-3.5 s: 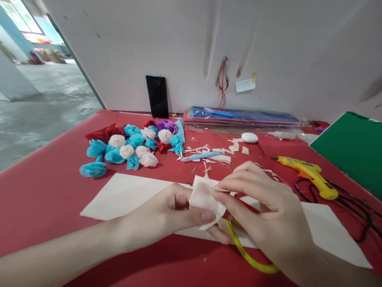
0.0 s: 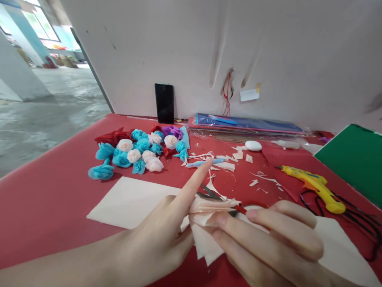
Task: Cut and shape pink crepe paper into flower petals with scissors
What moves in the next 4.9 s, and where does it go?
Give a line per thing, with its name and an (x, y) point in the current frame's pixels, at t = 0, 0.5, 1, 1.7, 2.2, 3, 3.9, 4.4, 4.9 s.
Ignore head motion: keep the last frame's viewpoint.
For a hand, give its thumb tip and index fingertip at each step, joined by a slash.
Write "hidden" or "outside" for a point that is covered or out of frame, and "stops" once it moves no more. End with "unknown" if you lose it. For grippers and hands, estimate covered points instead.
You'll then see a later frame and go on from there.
folded pale pink crepe paper: (209, 226) (209, 225) (209, 224) (206, 214) (208, 218) (208, 222) (207, 219) (208, 214) (206, 209)
left hand: (197, 224)/(212, 160) (201, 227)/(212, 163) (202, 227)/(218, 167) (204, 218)/(215, 166) (197, 219)/(217, 166) (200, 219)/(214, 166) (197, 218)/(216, 166) (192, 215)/(207, 167) (191, 217)/(206, 174)
right hand: (232, 226)/(216, 235) (228, 257)/(210, 263) (231, 231)/(220, 238) (231, 225)/(223, 233) (233, 220)/(223, 232) (232, 223)/(223, 235) (227, 218)/(215, 216) (236, 213)/(226, 211) (233, 213)/(218, 210)

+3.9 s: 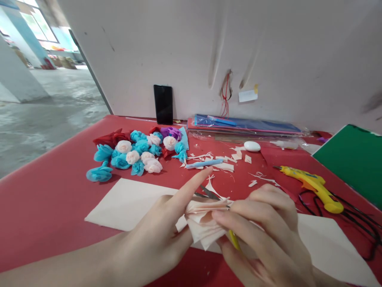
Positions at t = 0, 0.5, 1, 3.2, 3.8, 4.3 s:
folded pale pink crepe paper: (205, 221) (207, 216) (205, 211) (208, 221) (209, 225) (207, 225)
left hand: (196, 219)/(215, 168) (191, 216)/(206, 168) (190, 218)/(204, 175) (202, 225)/(218, 193) (206, 225)/(224, 197) (205, 224)/(228, 205)
right hand: (225, 219)/(214, 218) (235, 214)/(224, 212) (232, 214)/(216, 211) unknown

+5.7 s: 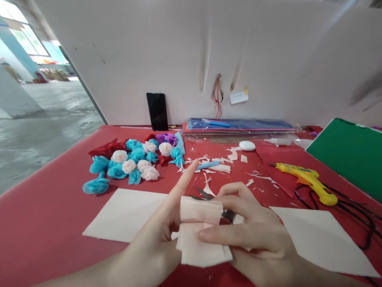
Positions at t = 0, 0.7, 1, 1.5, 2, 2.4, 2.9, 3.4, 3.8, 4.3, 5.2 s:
folded pale pink crepe paper: (202, 229) (196, 233) (194, 234) (190, 229) (187, 221) (192, 223) (194, 223) (193, 220) (193, 216) (198, 209) (207, 215)
left hand: (203, 235)/(189, 166) (208, 236)/(185, 164) (204, 231)/(189, 162) (202, 226)/(177, 153) (200, 215)/(186, 155) (204, 226)/(216, 190) (200, 229)/(218, 194) (194, 225)/(217, 198) (190, 224)/(213, 193) (201, 212)/(201, 167) (201, 233)/(206, 178)
right hand: (217, 229)/(197, 240) (215, 239)/(201, 254) (217, 246)/(201, 254) (226, 236)/(209, 247) (226, 225)/(207, 230) (217, 230)/(209, 240) (211, 236)/(208, 238) (221, 223)/(203, 220) (214, 256)/(202, 246) (210, 235)/(197, 211) (212, 218)/(196, 228)

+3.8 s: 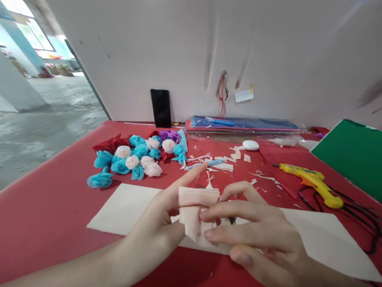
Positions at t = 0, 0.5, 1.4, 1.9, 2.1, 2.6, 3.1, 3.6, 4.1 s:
folded pale pink crepe paper: (198, 214) (202, 207) (211, 213) (216, 206) (214, 205) (213, 211) (212, 210) (209, 226) (199, 203)
left hand: (194, 221)/(218, 191) (205, 210)/(206, 164) (205, 230)/(212, 176) (203, 204)/(211, 179) (211, 209)/(212, 179) (214, 221)/(226, 203) (215, 221)/(235, 204) (207, 228)/(244, 244) (193, 215)/(212, 215)
right hand: (220, 254)/(208, 244) (214, 233)/(203, 209) (216, 216)/(200, 226) (219, 198)/(217, 219) (217, 198)/(215, 217) (218, 212)/(204, 212) (221, 223)/(207, 212) (236, 221)/(217, 200) (262, 231)/(240, 200)

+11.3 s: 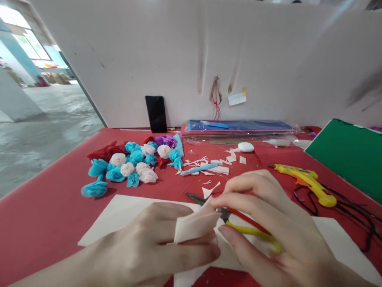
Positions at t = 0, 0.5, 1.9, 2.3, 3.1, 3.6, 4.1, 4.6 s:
folded pale pink crepe paper: (196, 235) (197, 240) (194, 239) (194, 238) (195, 240) (193, 242) (195, 243) (197, 252)
left hand: (207, 264)/(231, 258) (198, 258)/(224, 262) (196, 250)/(216, 256) unknown
right hand: (227, 217)/(213, 208) (223, 228)/(222, 243) (236, 212)/(219, 203) (231, 219)/(222, 225) (230, 225)/(234, 240) (226, 234)/(227, 261) (236, 214)/(228, 184) (228, 224)/(221, 238)

